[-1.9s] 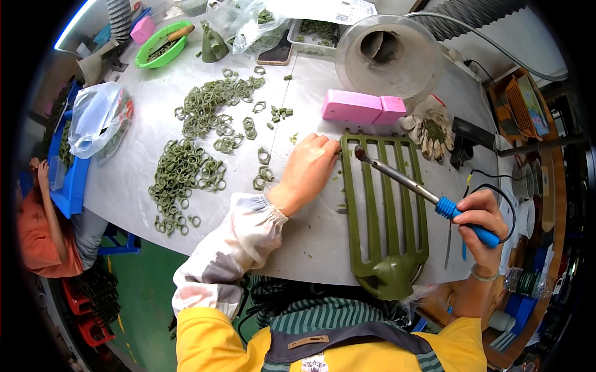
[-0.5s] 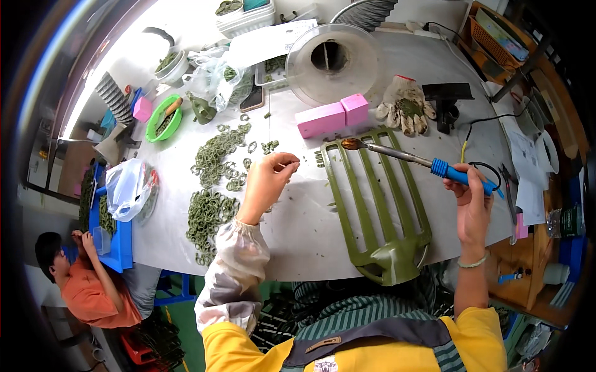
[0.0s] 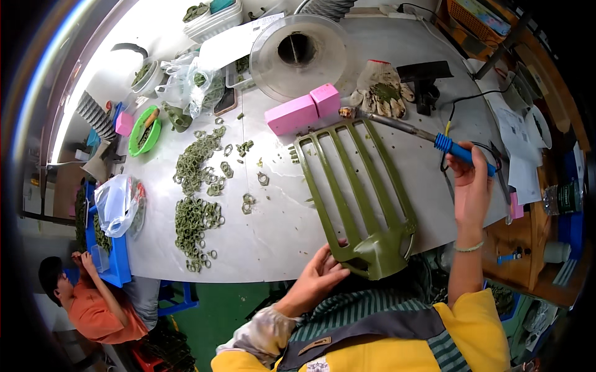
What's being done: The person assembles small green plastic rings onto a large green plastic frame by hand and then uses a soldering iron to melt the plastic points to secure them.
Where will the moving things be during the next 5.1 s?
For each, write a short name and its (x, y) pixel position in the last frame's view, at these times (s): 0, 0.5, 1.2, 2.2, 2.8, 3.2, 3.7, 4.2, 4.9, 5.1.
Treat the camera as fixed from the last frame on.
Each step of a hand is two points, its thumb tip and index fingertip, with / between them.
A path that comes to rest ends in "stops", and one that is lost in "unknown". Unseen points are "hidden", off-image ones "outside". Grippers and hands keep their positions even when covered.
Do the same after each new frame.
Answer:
soldering iron with blue handle: (425, 136) (466, 124) (462, 129) (367, 147) (369, 145) (370, 155) (374, 153) (371, 149) (375, 151) (376, 157)
large green slotted plastic frame: (356, 199) (332, 235) (362, 197) stops
small green plastic ring: hidden hidden hidden hidden hidden hidden (234, 151) (292, 154) stops
left hand: (344, 271)/(343, 241) (352, 329)/(348, 278) (360, 206)/(359, 197) (286, 155)/(286, 147) (291, 155)/(289, 147) (235, 166)/(225, 161) (229, 154)/(231, 148) (287, 161)/(286, 153) (284, 154)/(282, 144) (242, 170)/(234, 167)
right hand: (477, 150)/(461, 146) (508, 153)/(495, 142) (503, 152)/(491, 141) (414, 125)/(399, 134) (414, 123)/(401, 133) (420, 128)/(407, 137) (426, 126)/(412, 136) (419, 125)/(405, 134) (423, 124)/(410, 133) (425, 128)/(411, 137)

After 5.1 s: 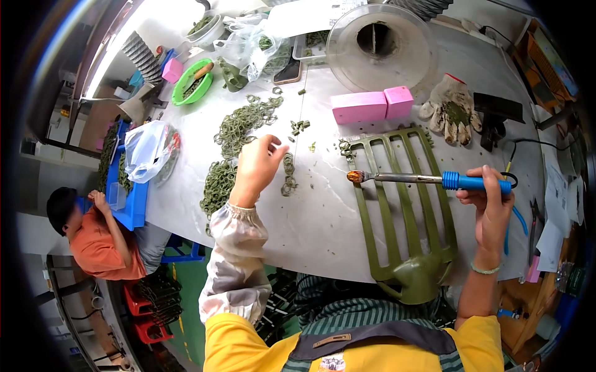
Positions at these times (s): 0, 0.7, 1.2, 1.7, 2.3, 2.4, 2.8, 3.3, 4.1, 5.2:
soldering iron with blue handle: (433, 179) (434, 182) (435, 182) (431, 174) (438, 182) (436, 184) (439, 182) (429, 176) (439, 191) (444, 197)
small green plastic ring: hidden hidden (287, 158) (352, 157) (347, 159) (347, 159) (347, 159) hidden hidden hidden
small green plastic ring: hidden hidden hidden hidden hidden hidden (328, 158) (351, 162) (351, 166) hidden
left hand: (289, 149)/(280, 143) (265, 146)/(262, 142) (289, 165)/(287, 157) (347, 161)/(350, 151) (310, 137)/(306, 127) (283, 138)/(278, 130) (326, 163)/(327, 153) (349, 167)/(350, 158) (290, 152)/(287, 143) (324, 170)/(321, 161)
right hand: (489, 168)/(472, 172) (494, 172)/(477, 175) (495, 172)/(478, 176) (483, 166)/(466, 168) (493, 169)/(475, 174) (493, 171)/(475, 176) (495, 172)/(477, 176) (479, 167)/(462, 170) (497, 178)/(479, 183) (502, 181)/(485, 185)

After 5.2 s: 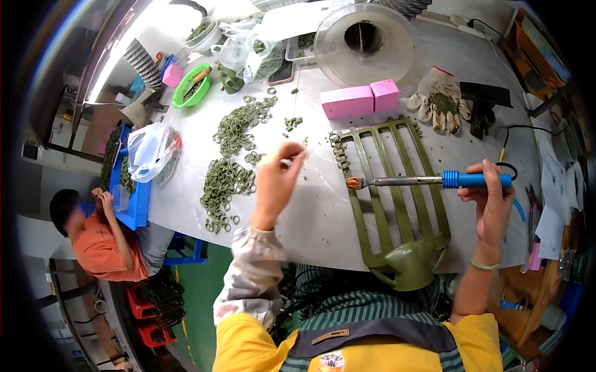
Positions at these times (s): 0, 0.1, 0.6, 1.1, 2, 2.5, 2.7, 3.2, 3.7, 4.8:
soldering iron with blue handle: (432, 180) (430, 182) (432, 182) (423, 174) (436, 187) (425, 179) (431, 184) (433, 196) (435, 197) (436, 191)
small green plastic ring: hidden hidden (304, 175) (347, 169) (345, 171) hidden hidden hidden hidden hidden
small green plastic ring: hidden hidden hidden (283, 176) (309, 174) (350, 175) (345, 176) (348, 178) (348, 178) hidden
left hand: (315, 162)/(312, 154) (286, 180)/(282, 169) (301, 182)/(301, 171) (342, 173)/(345, 164) (307, 179)/(308, 168) (346, 179)/(349, 170) (344, 180)/(345, 171) (257, 159)/(257, 148) (275, 159)/(273, 145) (346, 187)/(348, 178)
right hand: (488, 160)/(473, 167) (487, 164)/(471, 171) (488, 165)/(471, 172) (473, 159)/(457, 164) (493, 170)/(478, 177) (476, 164)/(460, 169) (484, 166)/(469, 172) (493, 174)/(477, 181) (498, 177)/(481, 183) (490, 172)/(475, 177)

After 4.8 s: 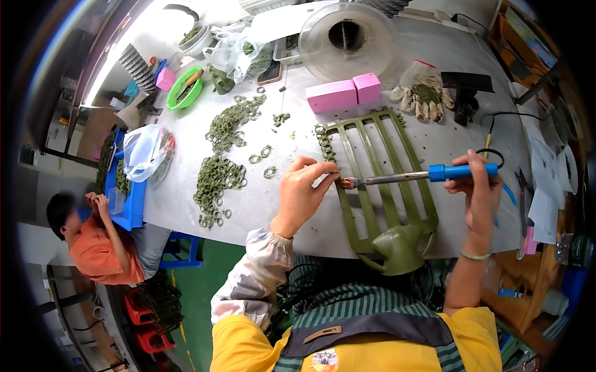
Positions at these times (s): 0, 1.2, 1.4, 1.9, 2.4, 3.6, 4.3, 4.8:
soldering iron with blue handle: (421, 175) (415, 179) (419, 179) (424, 191) (428, 186) (429, 196) (433, 196) (428, 193)
small green plastic ring: (270, 172) (339, 179) (338, 179) (339, 183) hidden hidden hidden hidden
small green plastic ring: hidden hidden hidden hidden (253, 159) (256, 154) (264, 167) (341, 198)
left hand: (335, 177)/(336, 167) (336, 183)/(336, 173) (335, 183)/(336, 174) (268, 151)/(268, 140) (311, 187)/(312, 176) (255, 159)/(257, 149) (264, 172)/(267, 161) (336, 201)/(338, 193)
right hand: (474, 153)/(460, 160) (468, 157)/(453, 165) (471, 156)/(456, 164) (483, 164)/(468, 173) (487, 163)/(472, 172) (488, 169)/(473, 179) (491, 171)/(475, 180) (482, 167)/(467, 176)

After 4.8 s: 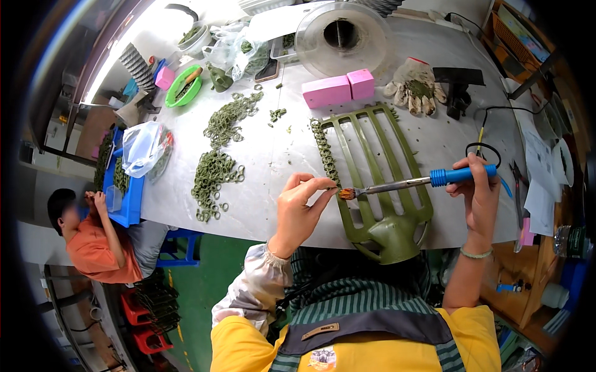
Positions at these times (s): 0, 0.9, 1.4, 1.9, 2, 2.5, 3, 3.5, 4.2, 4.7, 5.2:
soldering iron with blue handle: (421, 181) (441, 180) (443, 176) (446, 173) (446, 173) (449, 167) (449, 158) (451, 154) (442, 150) (434, 143) (408, 121)
left hand: (331, 191)/(333, 183) (315, 189)/(325, 179) (313, 176)/(321, 167) (309, 161)/(319, 152) (309, 160)/(317, 150) (237, 140)/(232, 122) (241, 142)/(249, 131) (241, 180)/(238, 169) (251, 165)/(256, 154) (257, 153)/(262, 144) (330, 120)/(331, 113)
right hand: (473, 154)/(459, 164) (499, 159)/(485, 166) (502, 159)/(489, 164) (505, 158)/(491, 165) (505, 157)/(491, 165) (507, 153)/(494, 159) (507, 144)/(494, 150) (510, 143)/(496, 148) (498, 134)/(485, 140) (486, 125)/(474, 133) (453, 106)/(440, 114)

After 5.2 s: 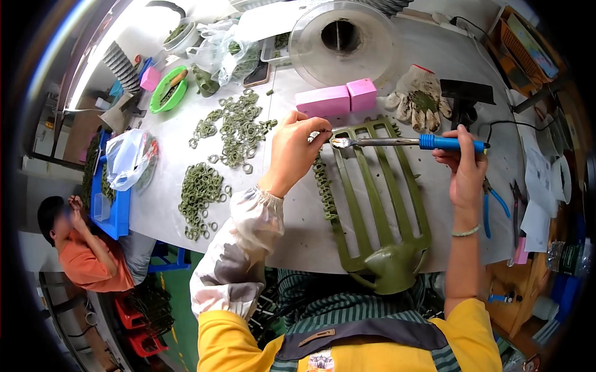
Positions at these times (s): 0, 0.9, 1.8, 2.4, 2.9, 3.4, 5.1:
soldering iron with blue handle: (412, 141) (422, 155) (413, 146) (439, 142) (479, 81) hidden (492, 67)
left hand: (326, 135)/(327, 127) (244, 160)/(236, 158) (334, 142)/(336, 134) (259, 163)/(255, 144) (252, 355)/(251, 354) (267, 332)/(272, 332) (272, 357)/(272, 356)
right hand: (463, 129)/(447, 135) (479, 140)/(463, 146) (463, 133)/(447, 139) (498, 134)/(487, 132) (520, 93)/(511, 87) (526, 80)/(528, 71) (530, 75)/(526, 80)

